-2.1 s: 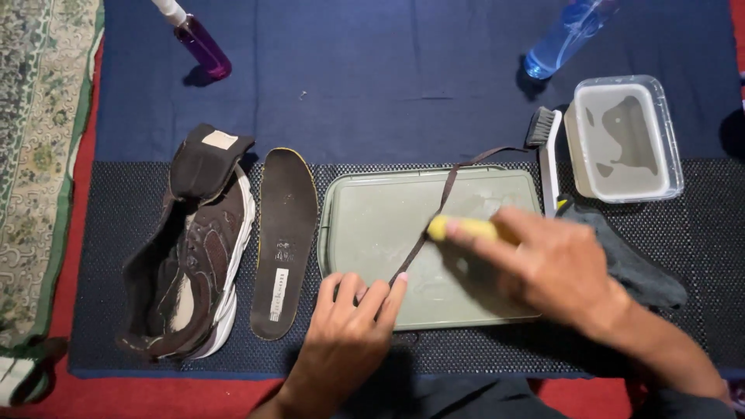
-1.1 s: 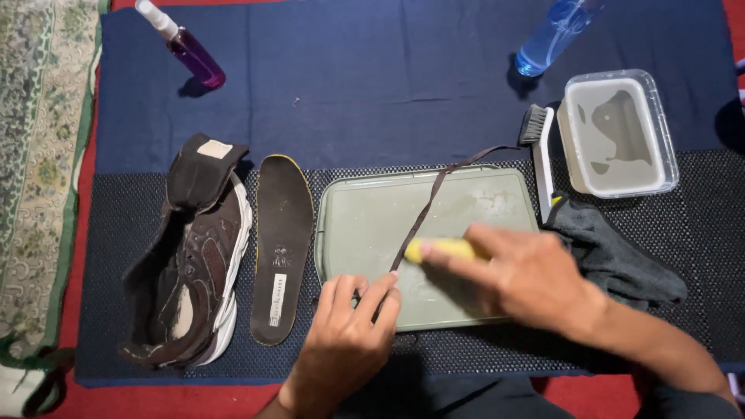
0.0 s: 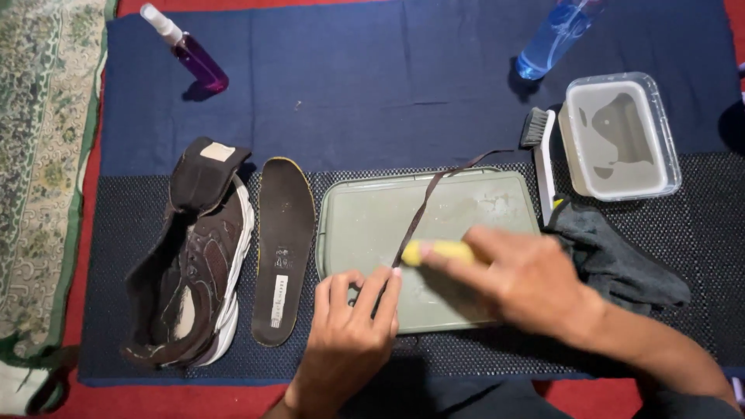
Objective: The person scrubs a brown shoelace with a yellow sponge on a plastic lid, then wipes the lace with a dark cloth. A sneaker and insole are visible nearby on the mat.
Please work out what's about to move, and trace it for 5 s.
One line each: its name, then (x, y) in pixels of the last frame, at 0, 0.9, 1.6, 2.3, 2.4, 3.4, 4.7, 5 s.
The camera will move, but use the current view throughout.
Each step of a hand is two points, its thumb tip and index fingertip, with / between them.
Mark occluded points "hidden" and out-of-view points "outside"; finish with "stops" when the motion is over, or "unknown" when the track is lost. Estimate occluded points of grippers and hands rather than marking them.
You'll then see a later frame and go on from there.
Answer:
yellow scrub brush: (449, 251) (441, 224) (477, 199) (458, 250) (462, 237) (459, 228) (448, 264) (448, 264)
brown shoelace: (416, 221) (398, 249) (404, 255) (430, 225) (409, 255) (406, 253) (415, 244) (412, 247)
left hand: (388, 298)/(395, 272) (393, 314)/(384, 315) (383, 330)/(369, 323) (403, 299)/(395, 286) (397, 299)/(394, 288) (388, 318)/(384, 316) (406, 310)/(395, 303) (407, 303)/(401, 290)
right hand: (453, 274)/(423, 253) (418, 249)/(408, 225) (493, 220)/(454, 193) (471, 261)/(431, 245) (486, 252)/(442, 227) (456, 250)/(432, 227) (459, 277)/(422, 262) (463, 271)/(422, 263)

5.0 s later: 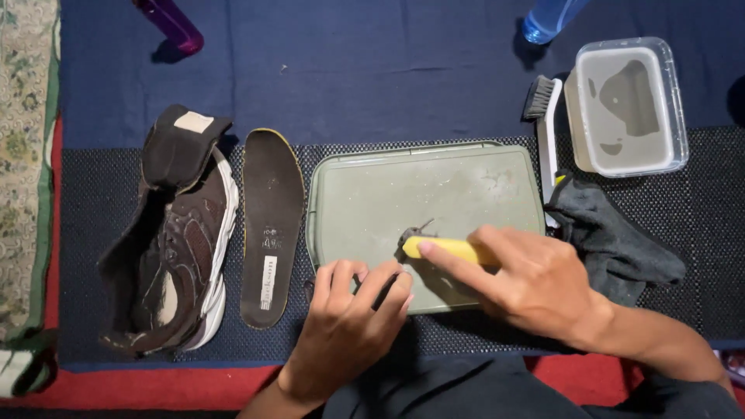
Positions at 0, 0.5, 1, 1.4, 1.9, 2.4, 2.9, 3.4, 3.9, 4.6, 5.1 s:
yellow scrub brush: (452, 249) (478, 196) (484, 179) (505, 163) (453, 157) (447, 178) (457, 169) (476, 137) (456, 228) (461, 206) (502, 159)
brown shoelace: (413, 230) (416, 228) (420, 224) (426, 221) (425, 218) (419, 224) (416, 214) (419, 198) (432, 188) (440, 165) (427, 193)
left hand: (407, 290)/(402, 276) (411, 283)/(407, 259) (402, 275)/(407, 258) (386, 272)/(408, 258) (373, 255)/(389, 268) (370, 246)/(382, 243) (365, 250)/(389, 248) (392, 237)/(394, 234) (402, 257)/(398, 236) (404, 263)/(403, 226) (404, 245)/(404, 224)
right hand: (468, 256)/(425, 248) (486, 210)/(452, 190) (496, 192)/(456, 172) (506, 178)/(481, 155) (465, 167)/(454, 149) (466, 173)/(450, 166) (470, 167)/(449, 154) (498, 123)/(479, 120) (475, 251)/(427, 221) (469, 227)/(433, 197) (521, 197)/(481, 145)

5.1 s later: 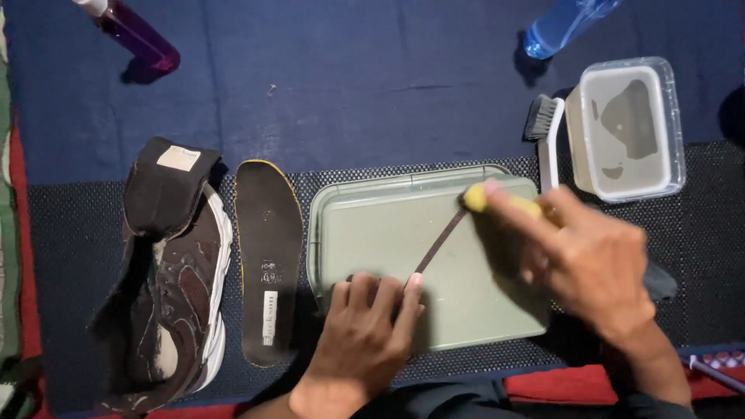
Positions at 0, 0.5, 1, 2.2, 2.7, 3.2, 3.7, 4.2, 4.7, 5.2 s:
yellow scrub brush: (512, 203) (498, 227) (532, 194) (505, 210) (607, 165) (636, 193) (636, 180) (630, 156) stops
brown shoelace: (438, 244) (444, 258) (445, 249) (441, 275) (448, 265) (460, 251) (449, 251) (452, 254) (479, 261) (419, 265)
dark gray cloth: (656, 279) (656, 279) (656, 279) (656, 279) (656, 279) (656, 279) (656, 279) (673, 285) (726, 302) (716, 323)
left hand: (417, 301)/(415, 277) (430, 306)/(424, 284) (414, 312)/(419, 283) (384, 335)/(414, 314) (383, 308)/(408, 273) (412, 271)/(420, 246) (402, 260)/(406, 253) (403, 265)/(406, 252) (445, 263)/(445, 233) (536, 277)/(666, 249)
right hand: (531, 239)/(492, 191) (513, 251)/(473, 220) (559, 227)/(512, 186) (532, 250)/(487, 208) (609, 191)/(621, 153) (638, 212)/(657, 184) (619, 228)/(670, 175) (644, 262)/(652, 257) (711, 285)/(688, 247) (631, 337)/(594, 308)

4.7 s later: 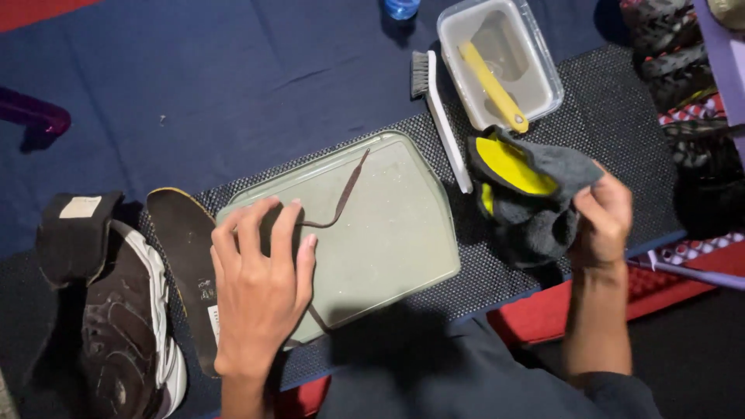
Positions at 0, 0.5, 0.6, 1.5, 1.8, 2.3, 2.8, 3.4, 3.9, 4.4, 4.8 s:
brown shoelace: (329, 223) (267, 242) (267, 242) (280, 307) (290, 306) (376, 284) (282, 184) (376, 264) (307, 166) (305, 205) (317, 170)
dark gray cloth: (536, 196) (438, 213) (402, 218) (409, 148) (343, 192) (315, 215) (326, 196) (310, 177) (324, 176) (303, 203) (302, 185)
left hand: (307, 234)/(295, 206) (391, 223)/(467, 164) (387, 192)/(432, 162) (379, 166)/(358, 158) (371, 158)/(359, 165) (244, 138)/(277, 151) (32, 171)/(40, 171) (322, 195)/(291, 205) (234, 190)/(196, 152) (263, 201)/(257, 222) (308, 199)/(267, 138)
right hand: (576, 185)/(560, 156) (473, 252)/(453, 237) (466, 230)/(453, 216) (475, 172)/(495, 187) (380, 176)/(383, 164) (381, 187)/(376, 184) (410, 169)/(408, 182) (403, 162)/(371, 163) (429, 156)/(421, 170) (419, 175)/(403, 193) (437, 155)/(440, 170)

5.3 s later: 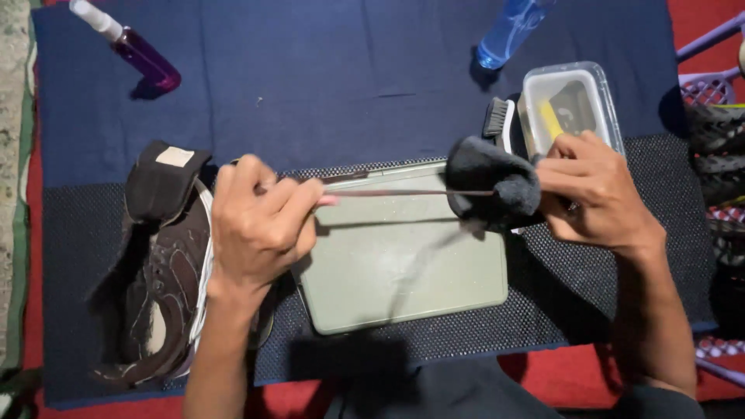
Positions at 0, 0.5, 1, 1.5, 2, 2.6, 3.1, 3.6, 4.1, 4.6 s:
brown shoelace: (402, 193) (320, 215) (407, 210) (389, 184) (327, 192) (362, 180) (313, 202) (323, 198) (349, 191) (342, 191)
dark gray cloth: (491, 184) (451, 191) (464, 184) (475, 182) (444, 191) (480, 190) (474, 198) (542, 200) (559, 186) (504, 187)
left hand: (329, 183)/(309, 201) (455, 214)/(407, 224) (430, 240)/(383, 179) (294, 177)/(298, 193) (420, 196)/(411, 228) (254, 155)/(255, 176) (461, 245)/(450, 187) (442, 199)/(442, 201) (513, 220)/(521, 212) (498, 209)/(505, 220)
right hand: (550, 191)/(550, 203) (483, 196)/(491, 211) (508, 180)/(515, 200) (534, 180)/(523, 192) (488, 185)/(502, 206) (536, 184)/(541, 201) (495, 207)/(499, 213) (566, 203)/(553, 168) (541, 212)/(545, 172) (499, 242)/(527, 198)

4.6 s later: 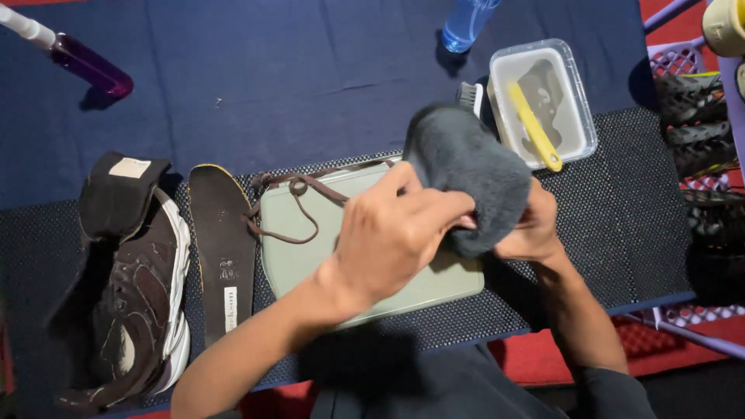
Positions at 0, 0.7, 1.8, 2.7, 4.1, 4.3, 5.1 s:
brown shoelace: (300, 192) (375, 189) (276, 200) (290, 192) (298, 227) (407, 209) (333, 183)
dark gray cloth: (471, 175) (485, 187) (425, 191) (424, 200) (449, 180) (447, 194) (563, 207)
left hand: (458, 200)/(465, 212) (290, 174)/(296, 184) (382, 201)/(381, 229) (388, 202)/(394, 214) (414, 205)/(414, 185) (365, 210)/(377, 200) (68, 189)/(102, 175)
right hand: (471, 231)/(495, 184) (517, 198)/(515, 213) (473, 198)/(481, 219) (475, 200)/(484, 223) (497, 183)/(466, 184) (502, 191)/(491, 217) (607, 217)/(598, 200)

